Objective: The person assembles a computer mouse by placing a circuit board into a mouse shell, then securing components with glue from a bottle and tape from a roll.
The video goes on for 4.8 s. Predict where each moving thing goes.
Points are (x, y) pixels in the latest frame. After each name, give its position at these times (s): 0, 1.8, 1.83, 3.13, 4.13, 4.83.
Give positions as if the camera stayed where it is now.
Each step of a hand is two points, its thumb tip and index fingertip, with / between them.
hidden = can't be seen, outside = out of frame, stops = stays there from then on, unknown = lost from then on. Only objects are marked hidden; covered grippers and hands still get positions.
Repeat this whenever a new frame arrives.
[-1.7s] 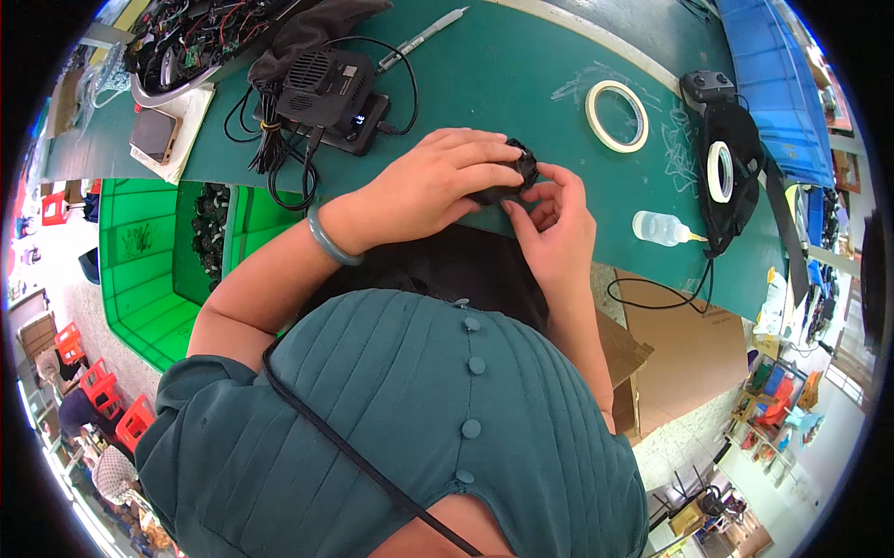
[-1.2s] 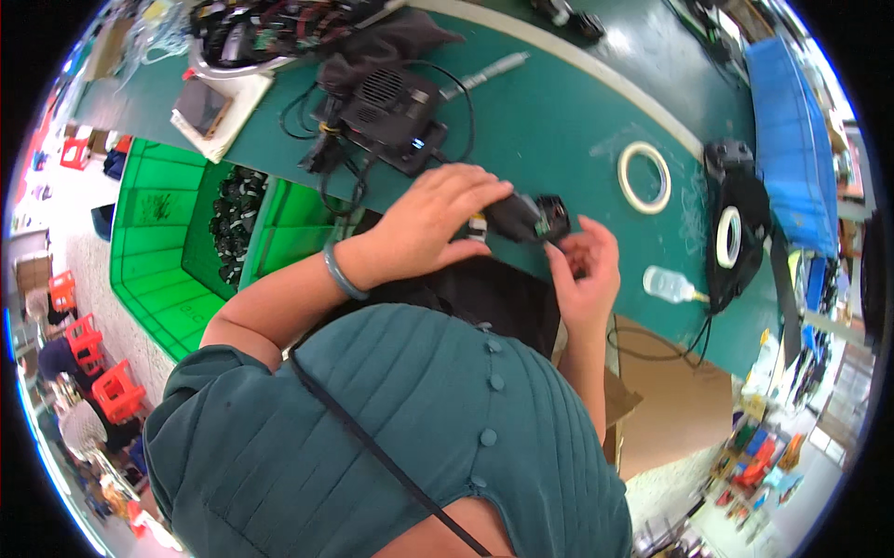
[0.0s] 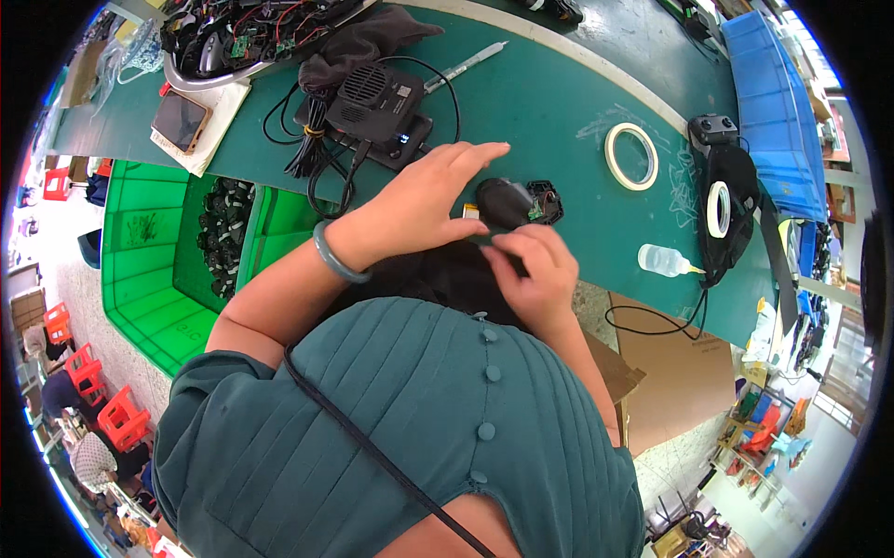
black shell half with circuit board: (543, 202) (537, 189) (537, 187) (528, 199) (527, 196) (516, 197)
black rounded cover shell: (503, 202) (511, 194) (512, 195) (499, 187) (496, 178) (495, 172)
small silver and yellow battery: (471, 212) (571, 188) (571, 187) (565, 186) (529, 179) (536, 197)
left hand: (485, 227)/(508, 152) (535, 201)/(546, 170) (534, 203)/(544, 170) (503, 216)/(524, 197) (501, 218)/(513, 204) (485, 189)/(530, 150)
right hand: (485, 252)/(499, 235) (560, 200)/(568, 183) (562, 198)/(571, 182) (560, 191)/(566, 184) (534, 189)/(533, 172) (538, 203)/(538, 188)

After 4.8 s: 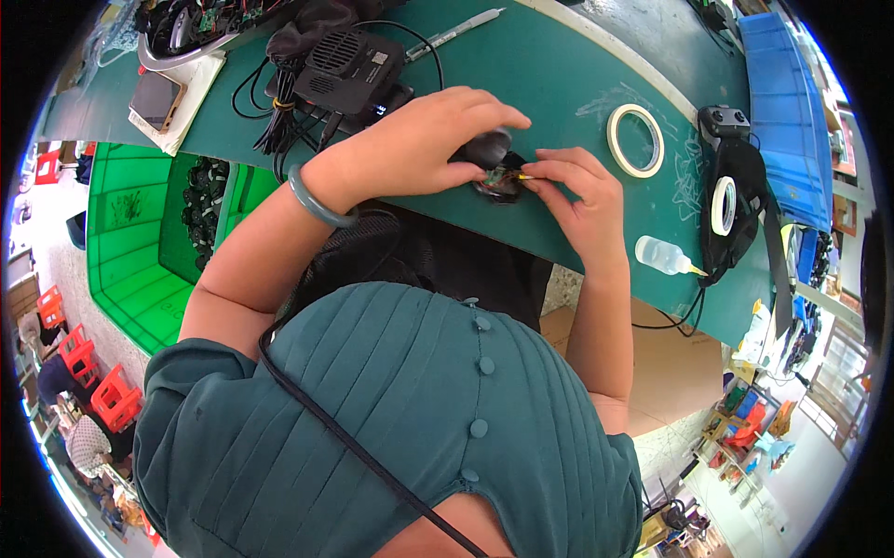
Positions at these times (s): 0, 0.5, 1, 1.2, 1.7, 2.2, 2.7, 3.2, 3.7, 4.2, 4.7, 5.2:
black shell half with circuit board: (500, 179) (500, 179) (500, 179) (500, 179) (506, 167) (479, 146) (494, 159) (490, 152) (489, 158) (489, 154) stops
black rounded cover shell: (483, 148) (489, 154) (485, 144) (479, 135) (473, 167) (440, 151) (462, 164) (461, 154) (461, 158) (459, 152) stops
small silver and yellow battery: (528, 177) (523, 174) (530, 171) (529, 167) (525, 158) (522, 149) (532, 163) (516, 140) (500, 135) (495, 136) (496, 131) (504, 130)
left hand: (471, 166)/(523, 125) (478, 177)/(530, 134) (476, 176)/(522, 125) (475, 174)/(512, 112) (465, 177)/(517, 149) (443, 189)/(462, 148) (461, 178)/(484, 150) (476, 179)/(503, 119) (473, 182)/(476, 147) (475, 177)/(489, 118) (476, 175)/(495, 114) (476, 174)/(495, 113)
right hand: (530, 183)/(531, 167) (526, 185)/(528, 171) (529, 178)/(531, 162) (542, 176)/(536, 161) (522, 152)/(518, 134) (515, 153)/(511, 138) (528, 169)/(527, 146) (515, 147)/(518, 133) (504, 144)/(510, 135) (505, 146)/(504, 133) (507, 143)/(505, 130) (518, 140)/(516, 129)

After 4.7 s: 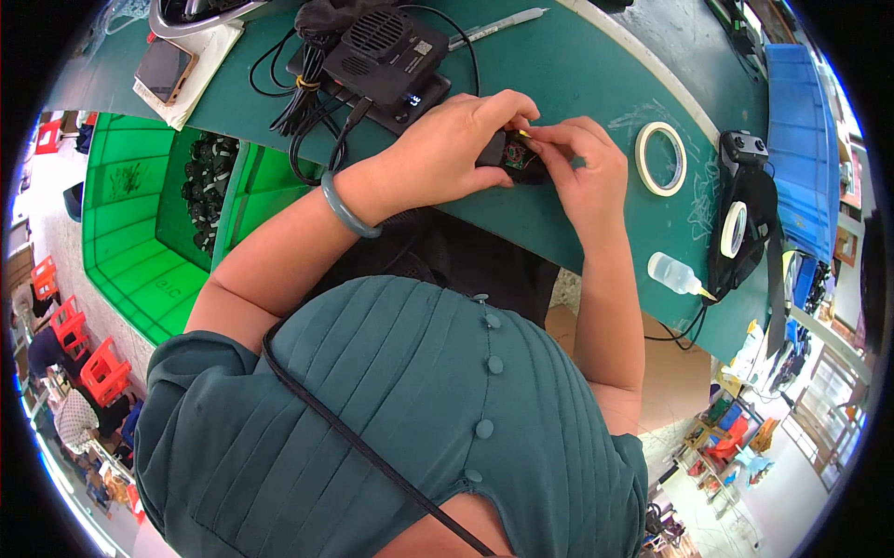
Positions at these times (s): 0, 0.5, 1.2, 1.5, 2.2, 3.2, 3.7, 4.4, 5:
black shell half with circuit board: (522, 158) (524, 156) (522, 160) (524, 160) (527, 166) (524, 165) (520, 161) (514, 168) (547, 132)
black rounded cover shell: (490, 149) (491, 149) (491, 155) (492, 159) (500, 150) (492, 147) (465, 163) (465, 163) (496, 160)
left hand: (502, 176)/(529, 117) (502, 175)/(530, 116) (505, 178)/(531, 123) (503, 181)/(520, 134) (504, 183)/(517, 154) (495, 182)/(523, 158) (524, 145)/(514, 124) (504, 167)/(522, 141) (529, 141)/(548, 119)
right hand: (536, 146)/(537, 134) (547, 145)/(547, 134) (550, 147)/(547, 142) (546, 145)/(544, 138) (544, 146)/(540, 141) (535, 148)/(533, 144) (538, 152)/(535, 134) (525, 189)/(548, 134) (559, 149)/(567, 118)

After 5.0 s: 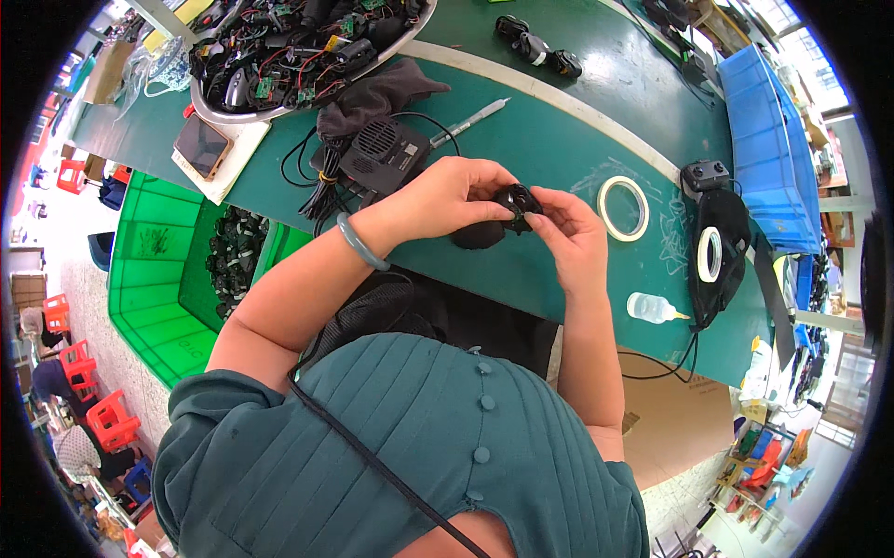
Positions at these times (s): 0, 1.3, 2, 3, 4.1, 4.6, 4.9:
black shell half with circuit board: (517, 206) (500, 221) (483, 234) (491, 263) (503, 261) (504, 252) (500, 238)
black rounded cover shell: (476, 234) (532, 250) (527, 262) (523, 286) (526, 277) (531, 278) (516, 273)
small silver and yellow battery: hidden hidden (486, 250) hidden (502, 275) (500, 264) (495, 268)
left hand: (503, 216)/(517, 196) (507, 244)/(518, 202) (489, 260)/(500, 208) (488, 290)/(519, 245) (490, 291)/(524, 228) (486, 269)/(522, 212) (493, 246)/(521, 212)
right hand: (529, 219)/(532, 191) (501, 276)/(540, 206) (493, 301)/(541, 230) (491, 315)/(536, 264) (492, 305)/(542, 252) (496, 305)/(541, 257) (490, 294)/(528, 251)

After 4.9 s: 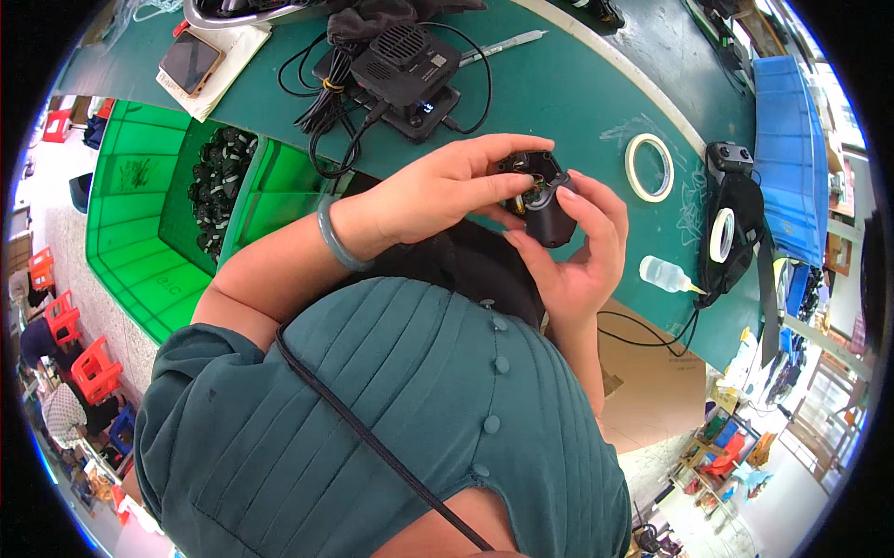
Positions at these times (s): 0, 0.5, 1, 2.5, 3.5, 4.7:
black shell half with circuit board: (528, 172) (532, 176) (525, 203) (533, 206) (523, 195) (537, 218)
black rounded cover shell: (549, 212) (547, 215) (556, 216) (565, 215) (538, 234) (565, 228)
small silver and yellow battery: (518, 204) (520, 211) (522, 218) (533, 226) hidden (538, 236)
left hand: (521, 179)/(552, 147) (514, 195)/(545, 145) (508, 241)/(546, 164) (516, 255)/(554, 168) (526, 197)/(545, 183) (520, 263)/(572, 179)
right hand: (509, 232)/(561, 190) (505, 232)/(556, 193) (511, 251)/(580, 199) (529, 262)/(586, 200) (500, 269)/(555, 221) (529, 269)/(584, 220)

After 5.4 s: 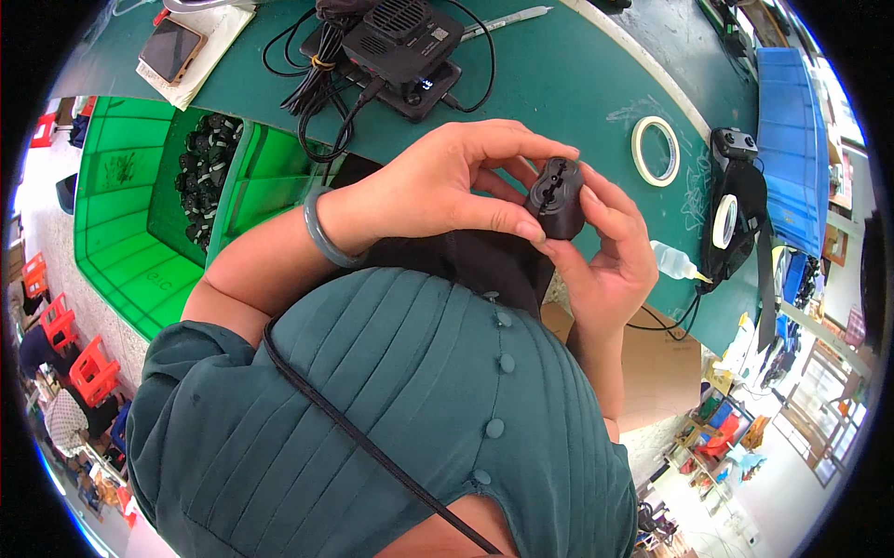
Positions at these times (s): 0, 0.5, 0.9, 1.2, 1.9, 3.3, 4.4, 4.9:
black shell half with circuit board: (545, 193) (535, 199) (526, 200) (522, 181) (563, 185) (490, 210) (476, 232) (478, 227)
black rounded cover shell: (563, 202) (546, 195) (537, 197) (533, 179) (560, 203) (486, 194) (474, 217) (476, 212)
white tape roll: (655, 151) (655, 151) (655, 151) (655, 151) (655, 151) (505, 207) (498, 226) (501, 219)
left hand: (532, 242)/(576, 157) (535, 227)/(563, 159) (530, 216)/(554, 172) (529, 168)/(538, 153) (544, 211)/(560, 169) (495, 249)/(505, 207) (479, 279)/(494, 234) (482, 267)/(500, 229)
right hand: (529, 243)/(578, 193) (516, 233)/(555, 178) (504, 216)/(552, 172) (508, 193)/(544, 152) (558, 213)/(575, 177) (543, 245)/(562, 203) (526, 259)/(546, 241) (528, 256)/(548, 243)

